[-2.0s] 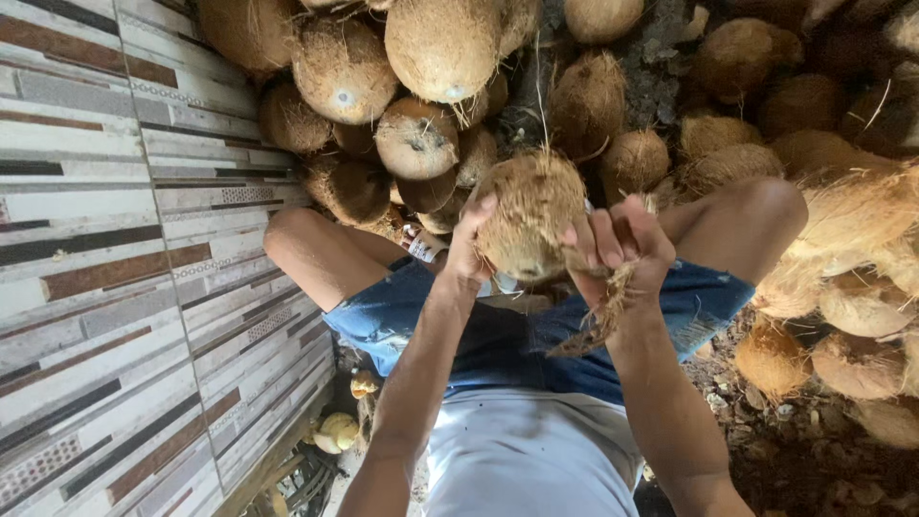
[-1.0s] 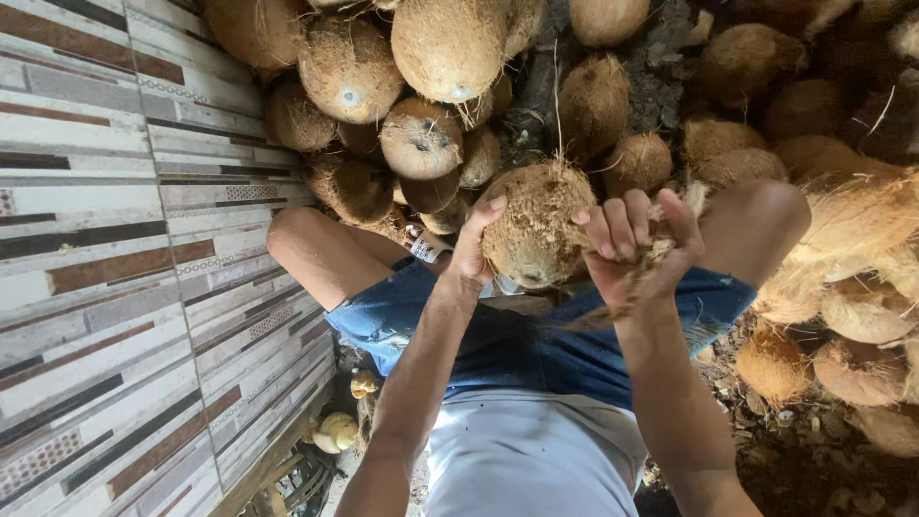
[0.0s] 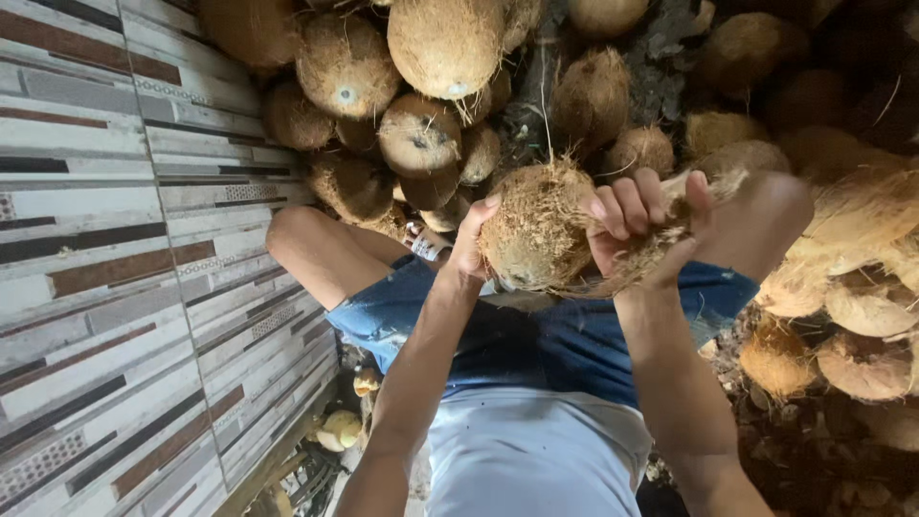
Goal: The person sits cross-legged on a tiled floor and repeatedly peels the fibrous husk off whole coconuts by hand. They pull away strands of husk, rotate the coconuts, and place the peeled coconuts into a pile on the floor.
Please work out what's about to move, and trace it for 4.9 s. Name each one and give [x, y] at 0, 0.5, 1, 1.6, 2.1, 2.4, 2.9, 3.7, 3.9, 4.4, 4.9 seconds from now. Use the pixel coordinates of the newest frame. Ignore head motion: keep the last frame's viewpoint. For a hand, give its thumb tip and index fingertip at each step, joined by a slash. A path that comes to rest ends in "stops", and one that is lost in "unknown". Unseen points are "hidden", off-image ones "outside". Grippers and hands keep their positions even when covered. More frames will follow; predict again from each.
husked brown coconut: [537, 225] [536, 233] [529, 229] [523, 239] [522, 240] [514, 238] [514, 242] [527, 204] [526, 211] [518, 218] [500, 204]
bunch of coconut husk pieces: [661, 237] [667, 224] [663, 194] [657, 180] [653, 149] [648, 173] [620, 147] [662, 163] [648, 166] [661, 175] [647, 167]
left hand: [500, 204]/[518, 197] [507, 202]/[533, 199] [492, 202]/[515, 194] [473, 198]/[505, 192] [480, 212]/[514, 203] [460, 208]/[502, 195] [473, 223]/[495, 212] [463, 213]/[498, 204] [484, 198]/[496, 185] [472, 206]/[512, 197] [451, 194]/[460, 181]
right hand: [700, 189]/[664, 229] [605, 226]/[609, 254] [653, 180]/[622, 197] [667, 151]/[652, 203] [637, 132]/[621, 190] [666, 143]/[640, 188] [569, 234]/[552, 181] [693, 143]/[649, 193] [666, 163]/[607, 186] [693, 154]/[674, 212] [671, 157]/[638, 200]

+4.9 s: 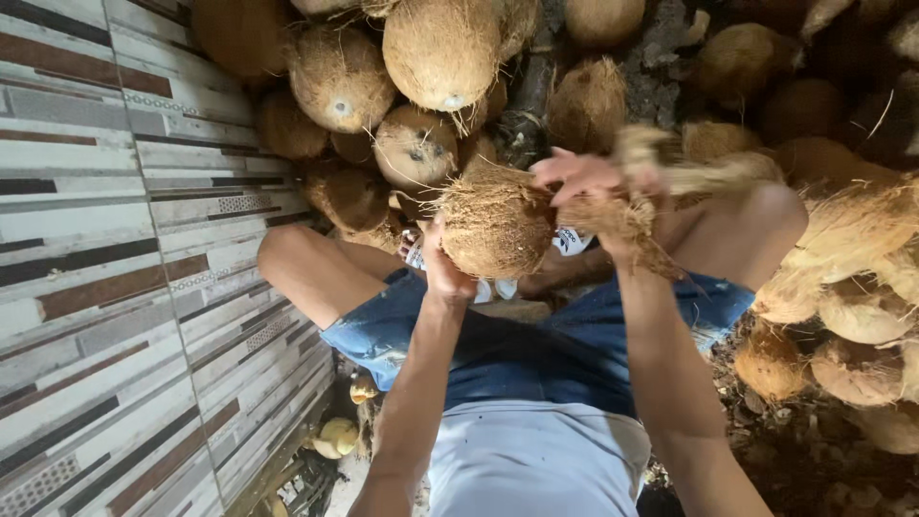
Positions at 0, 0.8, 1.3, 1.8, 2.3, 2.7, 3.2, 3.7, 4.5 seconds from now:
husked brown coconut: [495, 221] [492, 218] [475, 218] [480, 221] [462, 212] [427, 197] [399, 140] [399, 136] [390, 133]
bunch of coconut husk pieces: [643, 190] [656, 186] [558, 178] [607, 188] [608, 172] [599, 93] outside outside outside
left hand: [447, 212]/[455, 196] [437, 211]/[451, 193] [421, 208]/[427, 190] [414, 213]/[448, 198] [398, 205]/[438, 187] [358, 201]/[381, 182] [338, 137]/[357, 133] [340, 127]/[345, 157] [334, 126]/[348, 127]
right hand: [667, 180]/[634, 222] [658, 182]/[617, 170] [558, 219]/[572, 220] [568, 223]/[558, 195] [599, 140]/[574, 171] [530, 95]/[538, 81] outside outside [343, 20]/outside

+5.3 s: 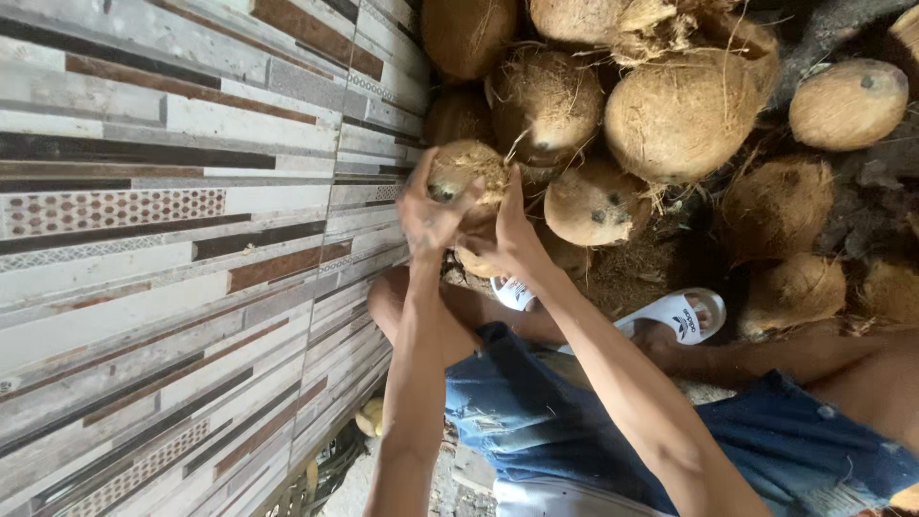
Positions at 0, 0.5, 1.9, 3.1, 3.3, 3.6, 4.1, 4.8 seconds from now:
left hand: [482, 188]/[438, 158] [494, 164]/[440, 136] [622, 352]/[612, 320] outside outside outside outside [858, 79]/[900, 51]
right hand: [500, 166]/[489, 216] [472, 224]/[502, 185] outside outside outside outside outside outside

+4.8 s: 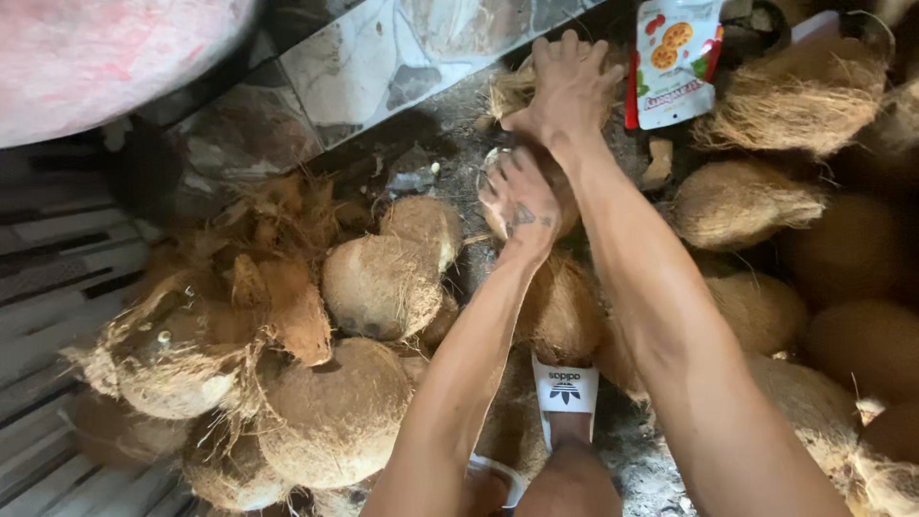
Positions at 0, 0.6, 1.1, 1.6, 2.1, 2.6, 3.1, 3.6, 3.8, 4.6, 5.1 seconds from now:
tufted brown coconut: [543, 92] [596, 127] outside outside outside outside outside outside outside outside outside
left hand: [495, 196]/[511, 143] [585, 199]/[561, 116] [513, 322]/[502, 213] outside outside outside outside outside outside outside outside
right hand: [496, 131]/[540, 41] [582, 153]/[640, 79] [673, 398]/[823, 201] outside outside outside outside outside outside outside outside

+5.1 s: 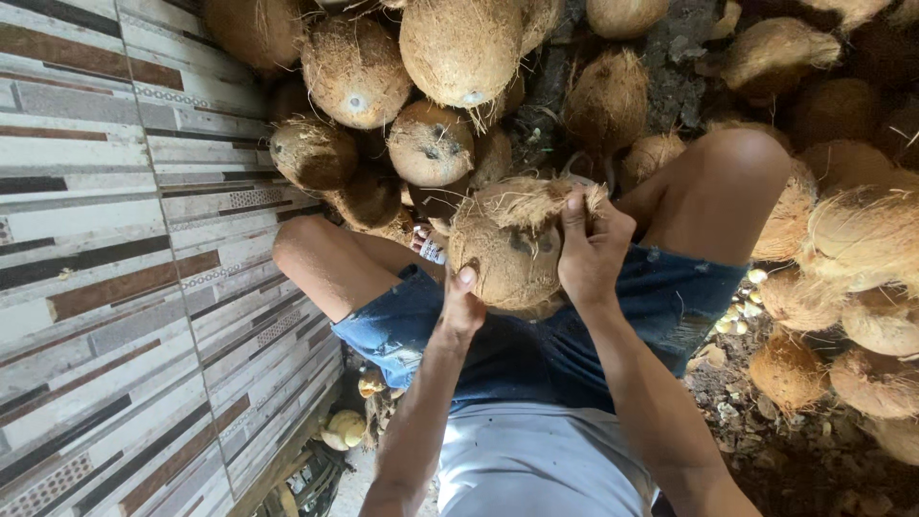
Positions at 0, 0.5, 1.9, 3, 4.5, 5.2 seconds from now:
tufted brown coconut: [508, 247] [513, 236] [505, 240] [501, 249] [483, 252] [519, 225]
bundle of long coconut fibers: hidden hidden hidden [614, 216] [637, 222] [677, 238]
left hand: [473, 272]/[455, 236] [478, 255]/[473, 219] [455, 263]/[466, 216] [448, 275]/[478, 232] [429, 265]/[463, 223] [488, 289]/[459, 207]
right hand: [581, 203]/[565, 228] [591, 192]/[570, 184] [587, 187]/[570, 207] [577, 199]/[564, 214] [639, 205]/[607, 246] [644, 215]/[605, 255]

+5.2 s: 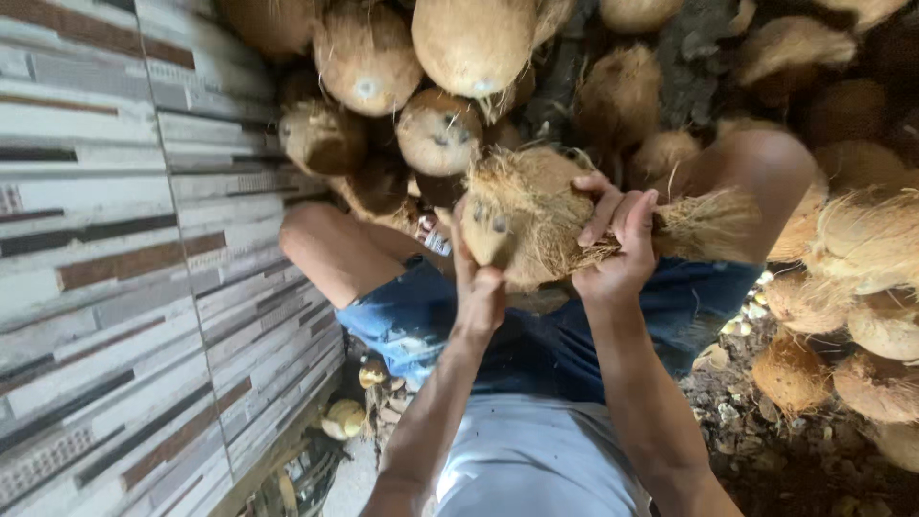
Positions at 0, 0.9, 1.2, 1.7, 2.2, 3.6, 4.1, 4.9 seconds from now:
tufted brown coconut: [528, 215] [524, 216] [548, 219] [539, 223] [524, 219] [500, 202] [493, 196] [470, 201]
bundle of long coconut fibers: [686, 230] [663, 268] [698, 263] [714, 251] [694, 261] [547, 283] [656, 285] [658, 273]
left hand: [496, 277]/[468, 198] [471, 226]/[490, 203] [510, 239]/[508, 197] [481, 221]/[516, 214] [467, 220]/[506, 207] [472, 201]/[459, 191] [427, 203]/[469, 181] [398, 211]/[442, 189]
right hand: [653, 207]/[613, 247] [549, 267]/[556, 218] [639, 230]/[608, 280] [684, 221]/[639, 285] [554, 269]/[588, 183] [599, 274]/[562, 274] [572, 284]/[551, 283] [571, 288]/[550, 245]

